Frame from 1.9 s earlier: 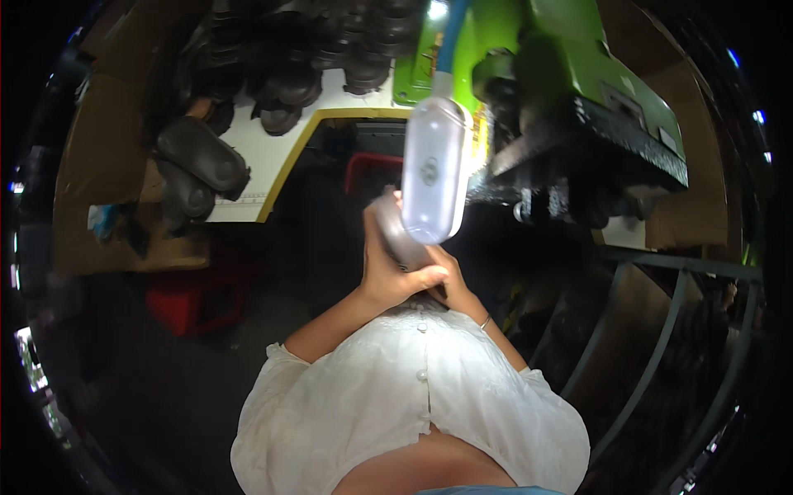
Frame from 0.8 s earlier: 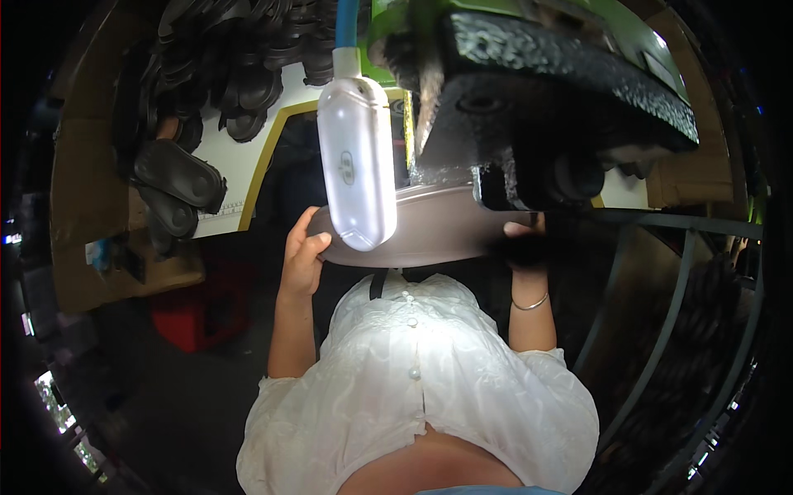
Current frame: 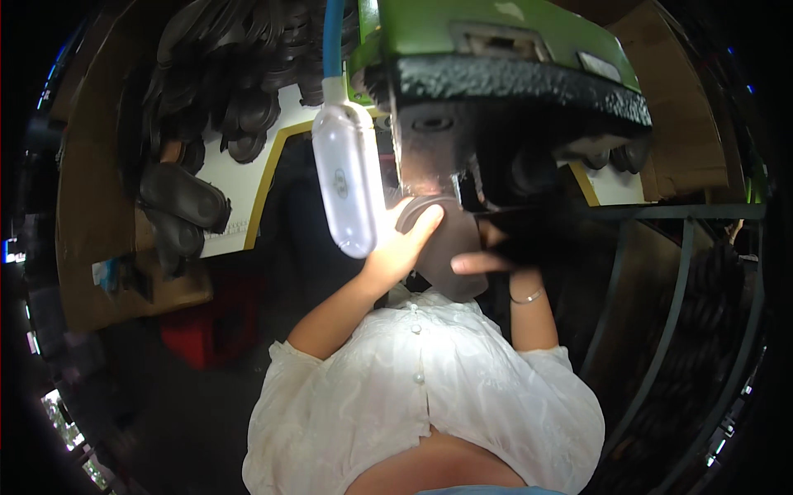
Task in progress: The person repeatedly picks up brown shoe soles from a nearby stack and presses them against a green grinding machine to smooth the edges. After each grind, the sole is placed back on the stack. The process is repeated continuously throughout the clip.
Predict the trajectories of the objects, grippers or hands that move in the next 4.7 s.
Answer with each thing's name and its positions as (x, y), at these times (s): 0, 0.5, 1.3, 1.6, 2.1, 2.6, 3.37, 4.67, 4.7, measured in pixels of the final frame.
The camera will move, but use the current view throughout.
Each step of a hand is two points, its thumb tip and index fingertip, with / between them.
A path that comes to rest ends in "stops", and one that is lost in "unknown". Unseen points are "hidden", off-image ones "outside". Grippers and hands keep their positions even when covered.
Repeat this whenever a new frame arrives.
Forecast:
brown shoe sole: (446, 247) (467, 225) (414, 242) (456, 253) (601, 110) (600, 95) hidden hidden hidden
brown shoe sole: (183, 196) (183, 196) (183, 196) (183, 196) (182, 193) (175, 203) (456, 240) (422, 241) (425, 241)
left hand: (439, 211)/(437, 205) (384, 230)/(387, 215) (370, 272)/(378, 255) (446, 299)/(447, 275) (225, 190)/(184, 205) (192, 215)/(176, 223) (463, 225)/(454, 211) (392, 272)/(396, 252) (408, 273)/(411, 250)
right hand: (457, 263)/(445, 233) (568, 181)/(549, 160) (430, 213)/(431, 171) (426, 216)/(428, 196) (600, 152)/(616, 149) (592, 120)/(617, 103) (411, 285)/(406, 267) (432, 215)/(430, 191) (428, 216)/(426, 192)

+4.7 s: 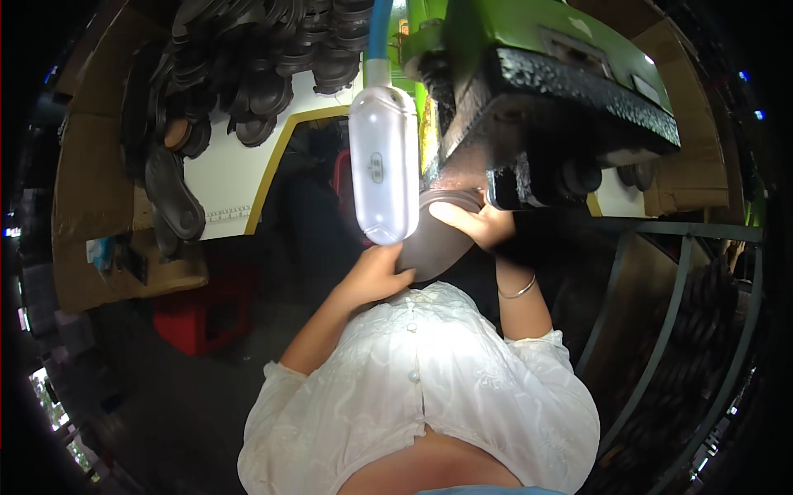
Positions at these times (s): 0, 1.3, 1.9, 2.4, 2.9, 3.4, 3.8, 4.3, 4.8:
brown shoe sole: (436, 238) (403, 227) (626, 126) hidden hidden hidden hidden hidden hidden
brown shoe sole: (175, 194) (175, 194) (175, 194) (157, 196) (224, 246) (454, 244) (478, 234) (416, 228) (442, 246)
left hand: (411, 269)/(416, 246) (328, 263)/(340, 247) (416, 248)/(413, 233) (211, 197)/(182, 204) (291, 251)/(240, 198) (468, 214)/(471, 203) (424, 223)/(428, 212) (333, 230)/(337, 215) (434, 240)/(427, 215)
right hand: (441, 213)/(441, 188) (433, 215)/(439, 189) (625, 134)/(643, 118) (507, 134)/(516, 122) (462, 226)/(458, 197) (416, 294)/(411, 278) (558, 262)/(556, 222) (501, 236)/(491, 188) (430, 209)/(429, 184)

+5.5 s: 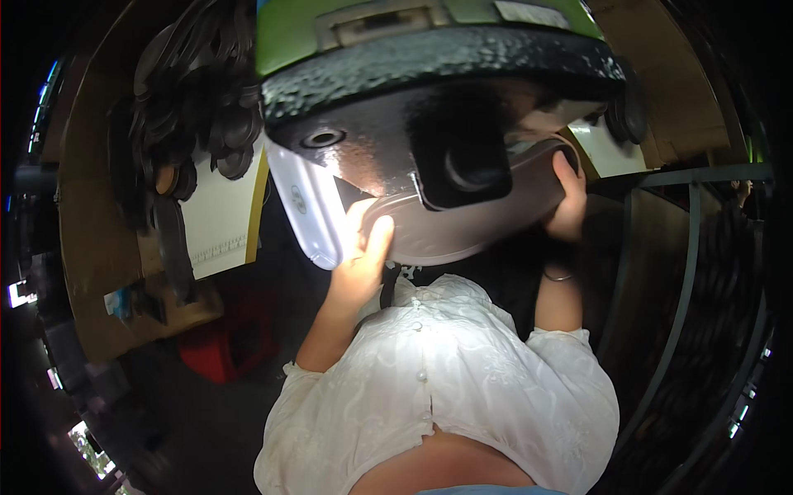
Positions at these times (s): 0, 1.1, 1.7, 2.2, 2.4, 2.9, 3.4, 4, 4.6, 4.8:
brown shoe sole: (465, 217) (542, 155) hidden hidden hidden hidden hidden hidden hidden hidden
brown shoe sole: (175, 249) (175, 249) (166, 241) (261, 246) (393, 267) (446, 236) (469, 212) (411, 232) (449, 235) (459, 220)
left hand: (390, 220)/(388, 199) (407, 256)/(404, 237) (192, 260)/(165, 269) (285, 290)/(254, 254) (387, 288)/(375, 243) (448, 203)/(443, 185) (408, 226)/(404, 201) (370, 266)/(374, 244) (415, 214)/(413, 200) (403, 230)/(397, 207)
right hand: (560, 155)/(546, 137) (572, 108)/(579, 80) (465, 139)/(470, 125) (434, 211)/(435, 184) (444, 269)/(431, 244) (432, 286)/(426, 260) (562, 167)/(559, 149) (439, 200)/(428, 185) (499, 268)/(489, 249) (545, 203)/(539, 177)

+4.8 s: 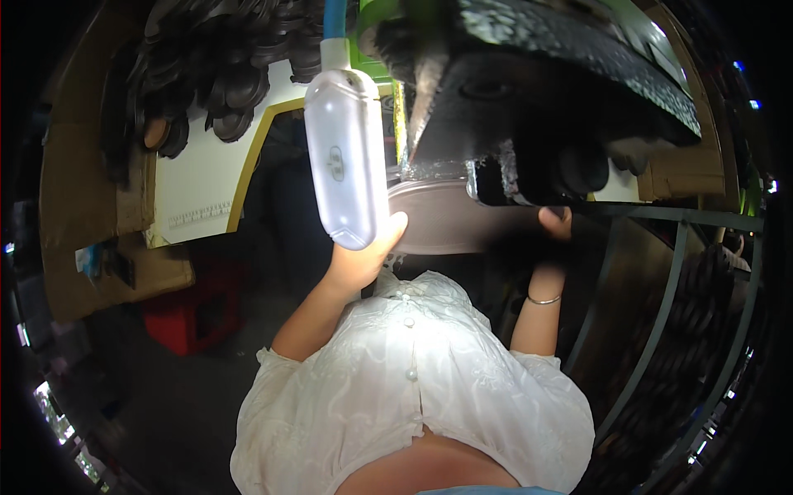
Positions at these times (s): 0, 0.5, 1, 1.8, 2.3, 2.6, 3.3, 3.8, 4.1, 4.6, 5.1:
brown shoe sole: (461, 218) (385, 227) (545, 263) hidden hidden hidden hidden hidden hidden hidden hidden
brown shoe sole: hidden hidden hidden hidden (242, 7) (238, 63) (456, 226) (479, 224) (437, 214) (409, 225) (447, 236)
stack of brown shoe soles: (655, 136) (655, 136) (655, 136) (624, 100) (596, 61) (601, 78) stops
left hand: (400, 219)/(396, 195) (312, 243)/(315, 221) (445, 296)/(449, 264) (344, 208)/(342, 199) (265, 31)/(248, 15) (234, 127)/(208, 114) (475, 211)/(462, 190) (416, 213)/(417, 191) (354, 208)/(359, 189) (351, 261)/(359, 243) (432, 203)/(432, 185)
right hand: (543, 215)/(539, 189) (452, 197)/(443, 165) (446, 186)/(449, 162) (634, 133)/(625, 125) (594, 101)/(588, 94) (534, 176)/(553, 159) (400, 270)/(397, 252) (537, 245)/(537, 218) (534, 196)/(537, 169) (432, 208)/(436, 170) (465, 274)/(455, 234)

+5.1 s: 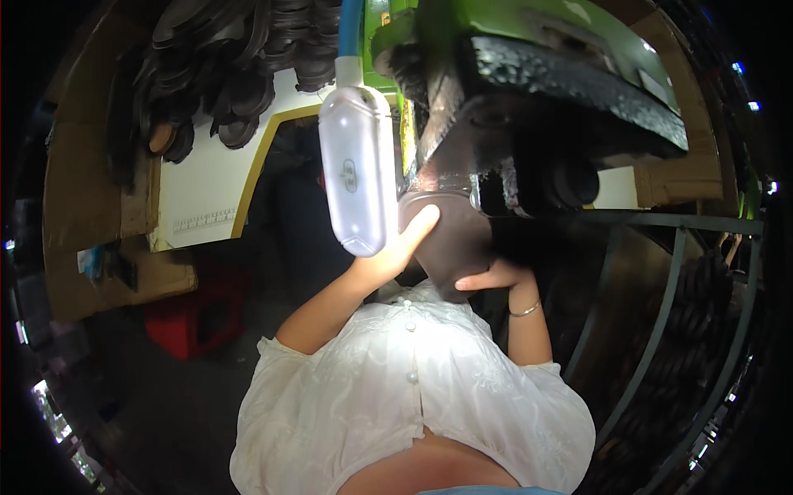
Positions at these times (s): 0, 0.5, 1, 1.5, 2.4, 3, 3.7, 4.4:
brown shoe sole: (449, 244) (421, 232) (414, 238) (610, 175) (631, 160) stops
brown shoe sole: hidden hidden hidden hidden (388, 190) (414, 231) (409, 218) (431, 238)
left hand: (435, 212)/(434, 195) (338, 237)/(344, 215) (372, 269)/(380, 254) (312, 114)/(291, 97) (326, 202)/(319, 168) (417, 194)/(422, 189) (300, 221)/(301, 193) (424, 196)/(419, 188)
right hand: (466, 281)/(455, 242) (523, 194)/(512, 169) (431, 211)/(435, 171) (643, 210)/(649, 195) (435, 218)/(437, 190) (412, 277)/(411, 265) (477, 229)/(478, 188) (427, 199)/(427, 155)

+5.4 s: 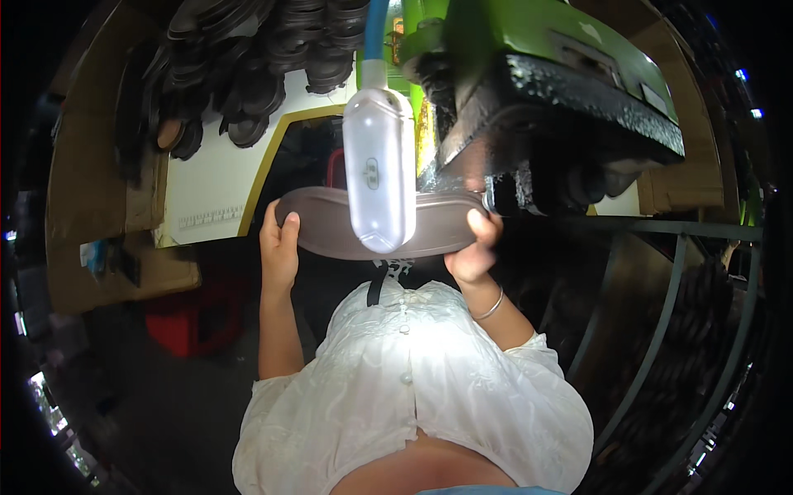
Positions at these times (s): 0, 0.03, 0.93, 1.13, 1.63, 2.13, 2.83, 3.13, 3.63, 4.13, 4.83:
brown shoe sole: (636, 168) (636, 168) (636, 168) (636, 168) (637, 167) (632, 171) (467, 223) (431, 221) (378, 230) (418, 224) (595, 160)
brown shoe sole: (382, 224) (381, 225) (630, 140) (610, 142) (608, 147) (608, 147) hidden hidden hidden hidden hidden
left hand: (299, 215)/(301, 199) (298, 217)/(299, 203) (414, 251)/(414, 238) (409, 252)/(410, 238) (401, 247)/(402, 235) (418, 253)/(421, 241) (425, 228)/(413, 208) (388, 209)/(376, 177) (337, 218)/(320, 196) (405, 255)/(403, 228) (419, 257)/(418, 238)
right hand: (479, 214)/(468, 184) (468, 215)/(457, 185) (624, 174)/(619, 165) (603, 171)/(601, 164) (616, 180)/(638, 191) (633, 182)/(628, 188) (555, 210)/(548, 197) (517, 239)/(520, 216) (458, 226)/(455, 214) (404, 235)/(430, 194) (587, 156)/(608, 153)

